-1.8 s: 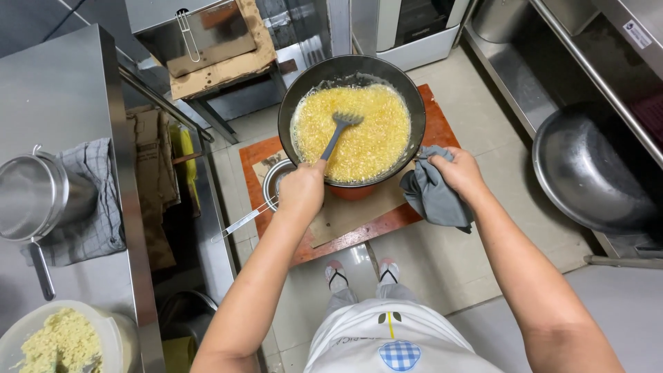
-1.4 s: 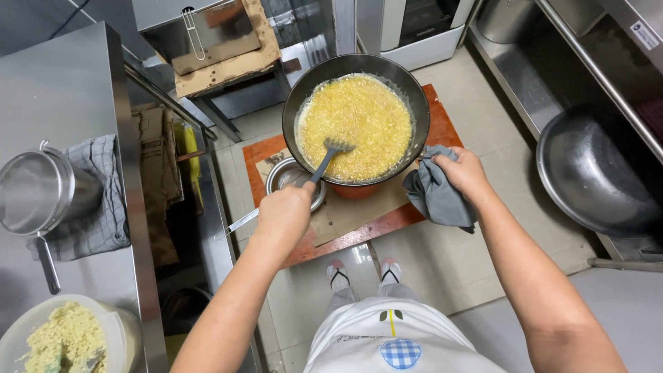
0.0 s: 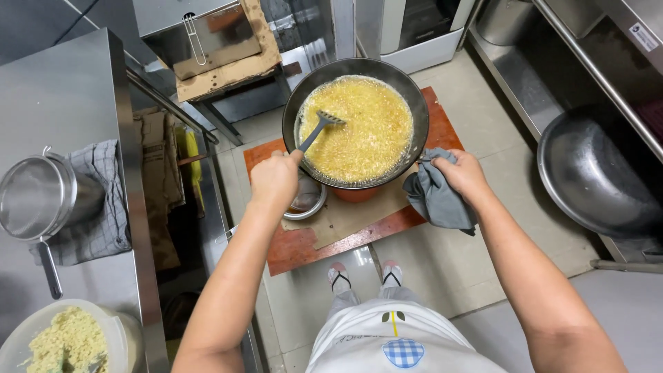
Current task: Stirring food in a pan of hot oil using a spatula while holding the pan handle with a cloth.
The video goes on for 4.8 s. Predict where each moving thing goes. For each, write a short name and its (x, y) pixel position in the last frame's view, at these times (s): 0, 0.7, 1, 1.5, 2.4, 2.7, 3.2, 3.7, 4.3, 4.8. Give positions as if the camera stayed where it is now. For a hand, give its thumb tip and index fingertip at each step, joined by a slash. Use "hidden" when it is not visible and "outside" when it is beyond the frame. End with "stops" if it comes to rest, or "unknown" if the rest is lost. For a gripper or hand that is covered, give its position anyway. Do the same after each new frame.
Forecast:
dark gray slotted spatula: (314, 133) (343, 141) (328, 162) (302, 176) (351, 138) (347, 126) (362, 148) (337, 178) (312, 187) (348, 152)
left hand: (288, 169)/(300, 163) (322, 177)/(328, 172) (300, 200)/(310, 194) (264, 212)/(275, 203) (329, 173)/(335, 165) (334, 164)/(338, 153) (343, 185)/(346, 175) (308, 209)/(314, 200) (279, 220)/(287, 211) (326, 188)/(331, 180)

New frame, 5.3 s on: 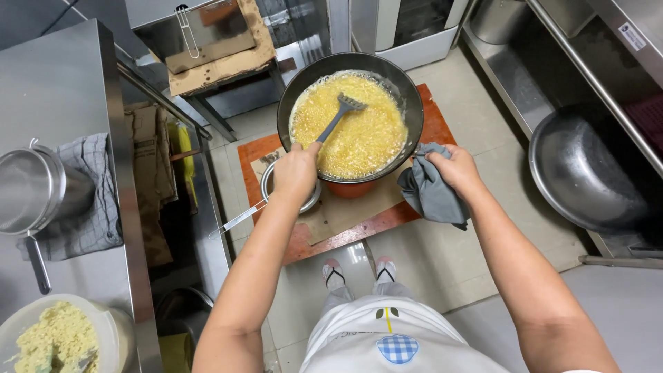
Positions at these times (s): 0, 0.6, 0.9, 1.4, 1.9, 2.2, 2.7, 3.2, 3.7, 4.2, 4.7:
dark gray slotted spatula: (333, 123) (299, 156) (301, 170) (315, 169) (329, 127) (344, 128) (341, 164) (298, 169) (334, 162) (346, 127) (329, 143)
left hand: (312, 156)/(319, 149) (277, 193)/(285, 188) (272, 209)/(280, 201) (288, 205)/(295, 201) (313, 162)/(319, 154) (330, 162)/(335, 157) (315, 201)/(323, 189) (260, 204)/(273, 193) (307, 198)/(314, 189) (332, 161)/(334, 153) (313, 179)/(315, 173)

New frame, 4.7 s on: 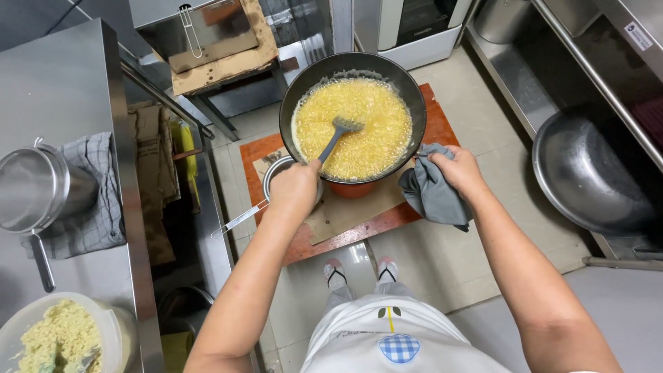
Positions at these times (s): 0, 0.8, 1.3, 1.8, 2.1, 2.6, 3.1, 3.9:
dark gray slotted spatula: (331, 143) (305, 174) (328, 148) (346, 122) (322, 127) (303, 158) (306, 177) (337, 122)
left hand: (314, 179)/(317, 173) (273, 203)/(282, 196) (305, 180)/(310, 176) (327, 155)/(331, 149) (301, 159)/(305, 156) (284, 193)/(290, 186) (274, 208)/(282, 203) (323, 157)/(325, 151)

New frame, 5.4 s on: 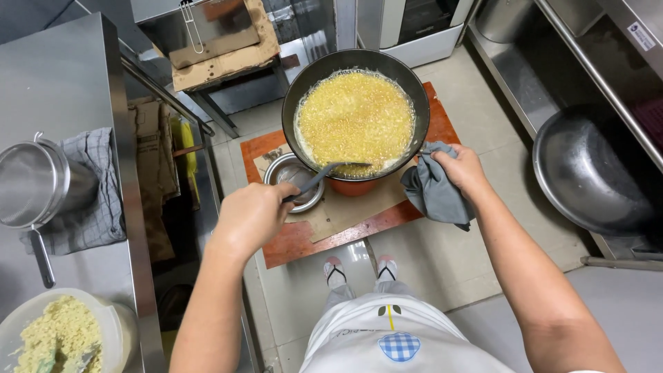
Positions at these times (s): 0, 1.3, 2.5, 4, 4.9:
dark gray slotted spatula: (318, 176) (312, 148) (330, 148) (326, 130) (311, 177)
left hand: (285, 207)/(293, 198) (300, 176)/(301, 171) (311, 190)/(313, 179) (309, 168)/(314, 158) (278, 220)/(289, 210)

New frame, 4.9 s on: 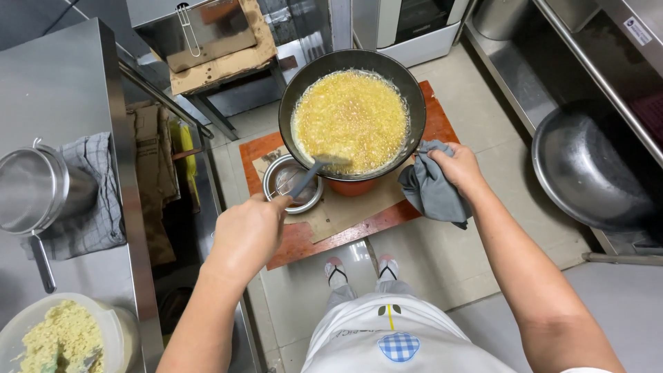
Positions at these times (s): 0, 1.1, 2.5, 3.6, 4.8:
dark gray slotted spatula: (308, 177) (349, 123) (315, 174) (326, 129) (317, 167)
left hand: (275, 220)/(286, 210) (339, 163)/(342, 152) (283, 208)/(292, 199) (309, 166)/(313, 160) (289, 202)/(295, 203)

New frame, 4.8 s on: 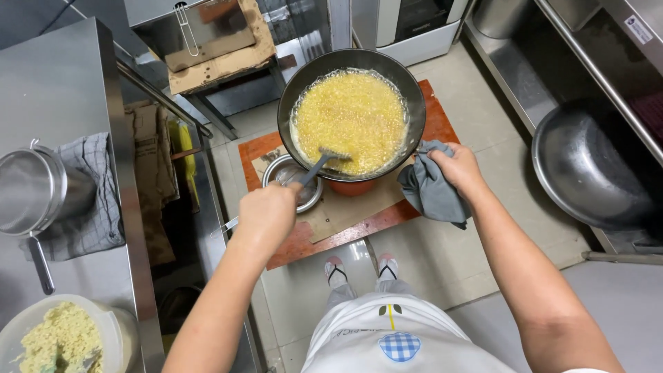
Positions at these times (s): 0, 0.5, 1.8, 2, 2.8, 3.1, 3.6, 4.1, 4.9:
dark gray slotted spatula: (316, 168) (330, 124) (318, 160) (304, 151) (306, 149) (305, 146) (296, 155) (300, 158) (307, 176)
plain gray cloth: (433, 188) (432, 188) (433, 188) (434, 187) (431, 189) (431, 189) (432, 192) (446, 216) (443, 292)
left hand: (288, 202)/(293, 203) (317, 158)/(320, 151) (285, 195)/(292, 183) (280, 186)/(284, 175) (294, 197)/(294, 182) (296, 202)/(294, 186) (294, 209)/(291, 194) (294, 211)/(292, 197) (276, 211)/(287, 203)
right hand: (427, 153)/(430, 153) (427, 153)/(430, 152) (427, 152)/(431, 152) (427, 153)/(431, 153) (427, 152)/(432, 151) (425, 152)/(430, 152) (437, 151)/(440, 152) (465, 178)/(467, 183) (450, 255)/(457, 264)

